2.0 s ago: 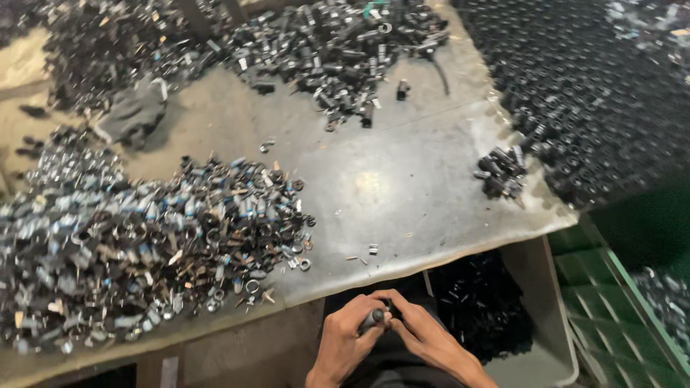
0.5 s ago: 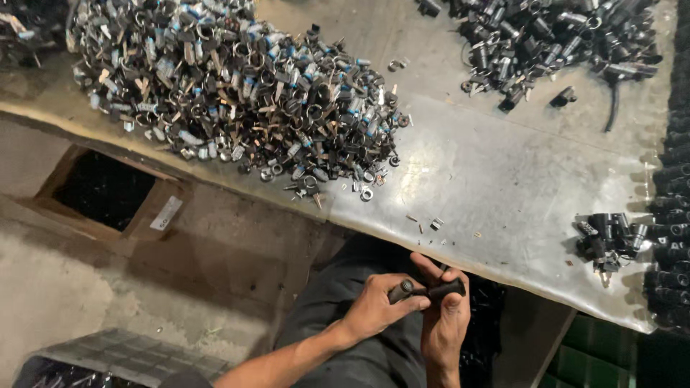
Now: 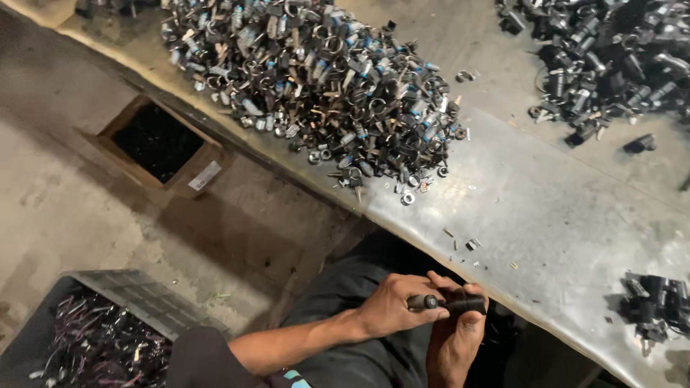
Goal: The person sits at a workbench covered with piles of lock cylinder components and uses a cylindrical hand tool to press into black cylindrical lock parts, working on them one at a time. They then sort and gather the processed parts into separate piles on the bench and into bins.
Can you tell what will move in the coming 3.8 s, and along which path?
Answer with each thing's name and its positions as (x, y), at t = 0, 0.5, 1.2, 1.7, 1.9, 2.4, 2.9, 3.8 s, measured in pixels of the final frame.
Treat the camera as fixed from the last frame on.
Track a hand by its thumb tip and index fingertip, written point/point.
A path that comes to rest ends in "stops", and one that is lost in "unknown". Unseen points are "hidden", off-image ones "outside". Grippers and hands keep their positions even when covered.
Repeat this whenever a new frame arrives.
grey-handled screwdriver: (423, 303) (423, 293) (395, 257) (405, 271) (407, 273) (405, 281) (392, 247) (411, 270)
black cylindrical lock housing: (465, 303) (462, 294) (448, 294) (434, 296) (428, 294) (435, 295) (420, 310) (410, 338)
left hand: (444, 316)/(441, 301) (441, 304)/(436, 289) (418, 260)/(417, 278) (429, 275)/(427, 289) (429, 278)/(428, 288) (428, 281)/(428, 286) (368, 227)/(402, 274) (408, 250)/(401, 295)
right hand: (477, 313)/(465, 285) (469, 306)/(462, 275) (441, 296)/(441, 275) (421, 296)/(429, 279) (417, 296)/(425, 278) (427, 295)/(432, 273) (413, 312)/(418, 289) (402, 335)/(400, 330)

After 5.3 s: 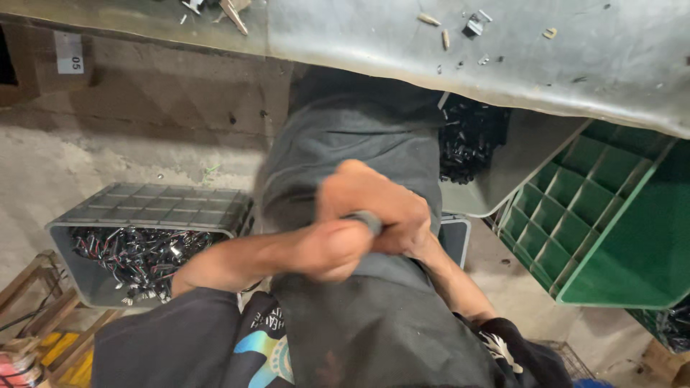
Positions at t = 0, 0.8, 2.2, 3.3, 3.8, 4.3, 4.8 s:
grey-handled screwdriver: (364, 223) (293, 169) (373, 166) (368, 156) outside hidden (397, 171)
black cylindrical lock housing: hidden (425, 158) (445, 132) (455, 149) (472, 129) (472, 138) (465, 149)
silver lock cylinder core with key: hidden (409, 194) (414, 168) (409, 170) outside hidden hidden
left hand: (427, 251)/(390, 240) (263, 170)/(308, 198) (387, 166)/(400, 147) (398, 173)/(403, 160) outside unknown
right hand: (384, 217)/(383, 197) (453, 156)/(409, 151) (481, 126)/(440, 108) (491, 150)/(450, 130) (507, 129)/(469, 111) (476, 154)/(468, 114) (443, 156)/(466, 133)

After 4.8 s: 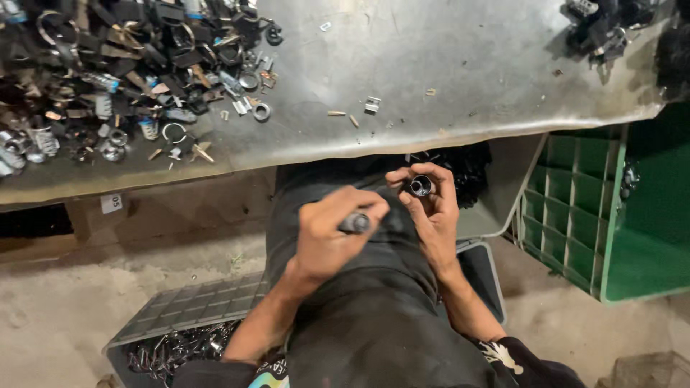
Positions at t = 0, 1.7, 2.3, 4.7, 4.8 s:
grey-handled screwdriver: (355, 223) outside outside outside outside
left hand: (377, 208)/(373, 203) outside outside outside outside
right hand: (404, 197)/(415, 174) outside outside outside outside

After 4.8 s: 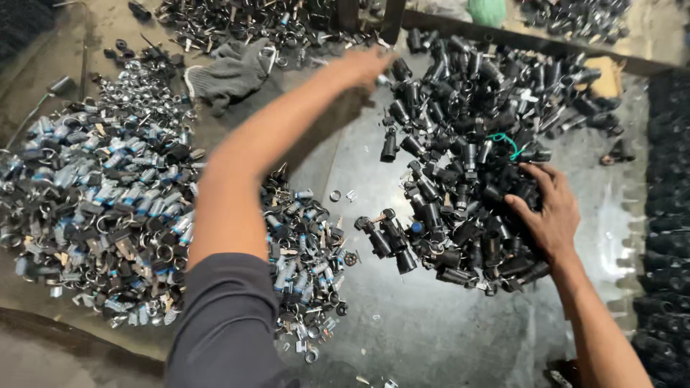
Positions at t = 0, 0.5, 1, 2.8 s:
grey-handled screwdriver: (377, 79) (366, 90) (369, 95) (332, 185)
left hand: (374, 92)/(414, 41) (400, 103)/(437, 58) (404, 115)/(433, 65) (334, 190)/(355, 178)

